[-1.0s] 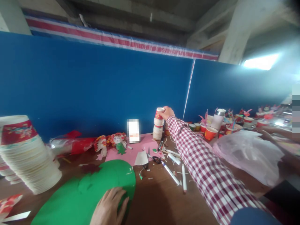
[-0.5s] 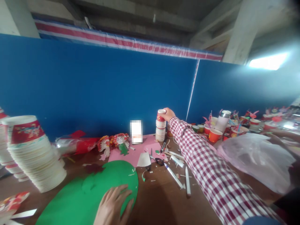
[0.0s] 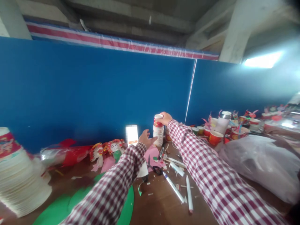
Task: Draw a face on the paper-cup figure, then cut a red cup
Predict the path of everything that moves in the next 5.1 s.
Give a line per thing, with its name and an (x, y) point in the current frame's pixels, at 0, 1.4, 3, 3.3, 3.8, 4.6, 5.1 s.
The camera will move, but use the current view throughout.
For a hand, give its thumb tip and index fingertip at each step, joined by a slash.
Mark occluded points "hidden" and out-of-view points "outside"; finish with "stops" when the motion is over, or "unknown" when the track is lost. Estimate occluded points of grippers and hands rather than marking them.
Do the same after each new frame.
red and white paper cup: (158, 121) (154, 144) (133, 201) stops
left hand: (157, 138)/(149, 130) (149, 156)/(146, 144) (119, 202)/(119, 198) (119, 204)/(120, 202) (121, 207)/(117, 213) (118, 203)/(119, 217) (119, 203)/(123, 215)
right hand: (156, 120)/(159, 117) (164, 142)/(158, 139) (141, 191)/(136, 187) (140, 194)/(138, 188) (143, 192)/(140, 188) (134, 209)/(137, 184) (136, 204)/(138, 187)

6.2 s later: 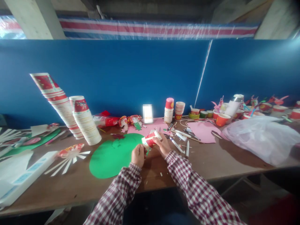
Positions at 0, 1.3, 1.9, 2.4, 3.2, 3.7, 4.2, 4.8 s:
left hand: (144, 143)/(146, 149) (146, 143)/(147, 150) (145, 143)/(144, 149) (150, 146)/(148, 150) stops

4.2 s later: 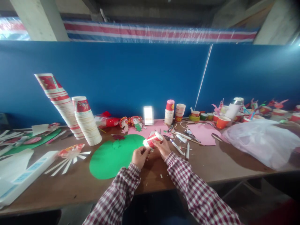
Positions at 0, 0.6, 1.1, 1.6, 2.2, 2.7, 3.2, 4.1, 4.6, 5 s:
right hand: (153, 140)/(154, 137) (151, 142)/(153, 136) (153, 139)/(154, 136) (151, 141)/(153, 137) (150, 143)/(153, 138) (153, 138)/(154, 139) (149, 145)/(150, 142) (153, 139)/(153, 140) (151, 141)/(152, 141) (154, 141)/(152, 136)

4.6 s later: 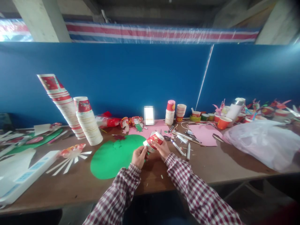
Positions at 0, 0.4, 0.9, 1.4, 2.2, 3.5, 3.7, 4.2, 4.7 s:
red and white paper cup: (154, 141) (150, 140) (144, 137) (153, 141) stops
left hand: (148, 146)/(149, 152) (150, 147)/(149, 151) (139, 142)/(140, 147) (148, 146)/(146, 152) (152, 148)/(150, 154) (154, 152)/(154, 151) (154, 150)/(153, 154) stops
right hand: (152, 141)/(153, 141) (154, 141)/(153, 136) (158, 137)/(153, 135) (152, 142)/(152, 140) (152, 141)/(153, 139) (156, 137)/(154, 139) (153, 140)/(154, 139) stops

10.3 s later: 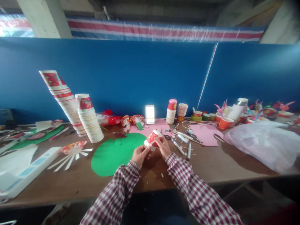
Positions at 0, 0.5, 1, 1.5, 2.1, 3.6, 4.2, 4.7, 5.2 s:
red and white paper cup: (152, 139) (151, 139) (150, 139) (149, 139) (148, 138) (146, 136) (151, 139) stops
right hand: (155, 138)/(155, 136) (153, 140)/(153, 137) (153, 140)/(153, 137) (152, 142)/(151, 138) (151, 142)/(151, 138) (153, 139)/(152, 136) (155, 138)/(152, 137) stops

